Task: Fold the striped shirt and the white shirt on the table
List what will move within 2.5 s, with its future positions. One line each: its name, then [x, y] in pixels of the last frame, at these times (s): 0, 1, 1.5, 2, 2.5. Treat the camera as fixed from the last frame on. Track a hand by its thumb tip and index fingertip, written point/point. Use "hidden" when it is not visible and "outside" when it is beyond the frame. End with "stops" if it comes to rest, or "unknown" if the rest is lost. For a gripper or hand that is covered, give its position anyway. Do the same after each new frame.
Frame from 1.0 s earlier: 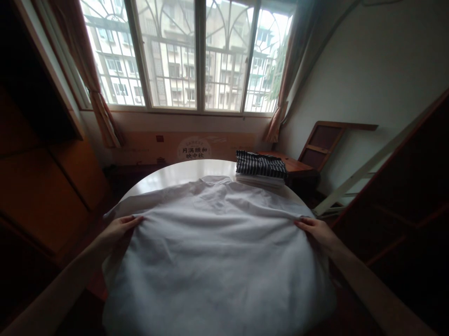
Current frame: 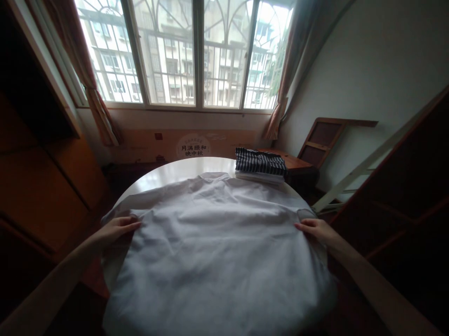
left hand: [144, 224]/[142, 225] [139, 242]/[137, 247] [138, 217]/[139, 223] [144, 231]/[140, 238] [129, 259]/[129, 264]

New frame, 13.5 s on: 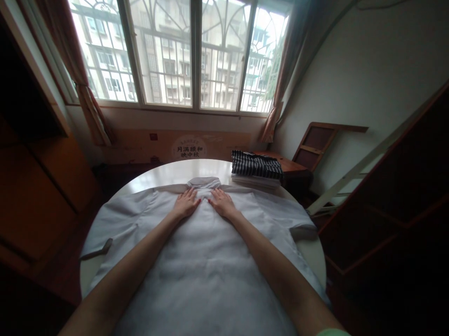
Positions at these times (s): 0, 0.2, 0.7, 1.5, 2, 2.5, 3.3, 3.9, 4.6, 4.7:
left hand: [201, 199]/[198, 192] [190, 196]/[184, 189] unknown
right hand: [209, 200]/[211, 192] [223, 196]/[226, 190] [236, 193]/[240, 189] [237, 194]/[240, 189] [237, 194]/[240, 189] [237, 194]/[240, 190] [220, 192]/[223, 183] [205, 203]/[202, 195] [246, 205]/[248, 197] [246, 206]/[246, 198]

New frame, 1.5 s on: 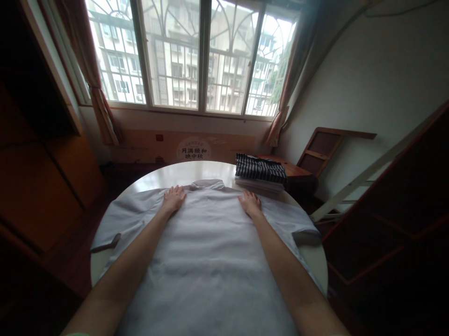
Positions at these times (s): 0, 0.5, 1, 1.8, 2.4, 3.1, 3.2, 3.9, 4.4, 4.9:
left hand: [185, 194]/[182, 187] [185, 194]/[184, 190] [185, 195]/[184, 190] [197, 195]/[197, 188] [208, 206]/[209, 198] [171, 202]/[165, 195] [173, 202]/[170, 195] [214, 235]/[217, 221] [178, 230]/[179, 217] [134, 230]/[136, 219]
right hand: [240, 196]/[243, 192] [240, 196]/[243, 192] [240, 196]/[243, 193] [224, 194]/[227, 185] [208, 203]/[206, 196] [249, 208]/[251, 200] [249, 208]/[249, 201] [214, 232]/[208, 218] [236, 234]/[237, 219] [266, 234]/[265, 220]

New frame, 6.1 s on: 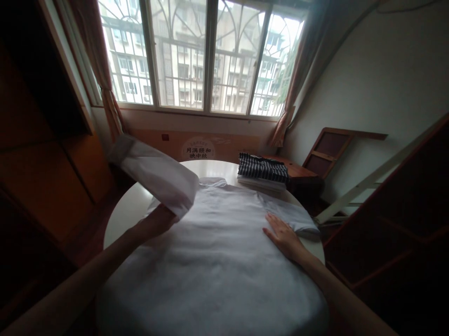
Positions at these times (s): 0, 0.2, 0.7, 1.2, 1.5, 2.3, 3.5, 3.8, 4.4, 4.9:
left hand: [176, 207]/[178, 199] [172, 229]/[175, 211] [151, 223]/[158, 209] [151, 223]/[159, 210] [151, 223]/[159, 211] [137, 226]/[150, 208] [133, 225]/[147, 215] [133, 225]/[144, 220] [136, 223]/[144, 220] [137, 221]/[145, 220]
right hand: [265, 229]/[265, 217] [265, 229]/[265, 217] [263, 221]/[263, 217] [239, 191]/[229, 183] [234, 192]/[228, 188] [290, 289]/[295, 289] [306, 285]/[311, 293] [310, 289]/[314, 299] [318, 290]/[306, 295] [320, 303]/[310, 313]

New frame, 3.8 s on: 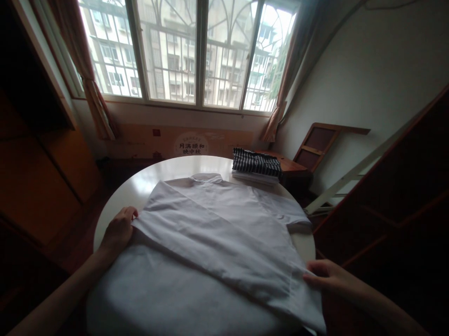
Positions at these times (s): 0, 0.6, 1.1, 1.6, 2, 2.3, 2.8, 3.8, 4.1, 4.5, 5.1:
left hand: [125, 224]/[136, 218] [128, 222]/[136, 219] [129, 220]/[138, 219] [128, 222]/[136, 218] [127, 223]/[135, 221] [132, 232]/[140, 226] [127, 232]/[128, 232] [124, 231]/[129, 231] [126, 231]/[130, 233] [125, 233]/[129, 235] [156, 201]/[164, 193]
right hand: [303, 277]/[306, 285] [310, 277]/[298, 282] [312, 289]/[303, 299] [314, 299]/[322, 300] [317, 301]/[329, 306] [313, 300]/[325, 309] [277, 240]/[282, 244] [168, 187]/[163, 185] [166, 188]/[161, 187] [164, 189]/[159, 184] [154, 205]/[153, 196]

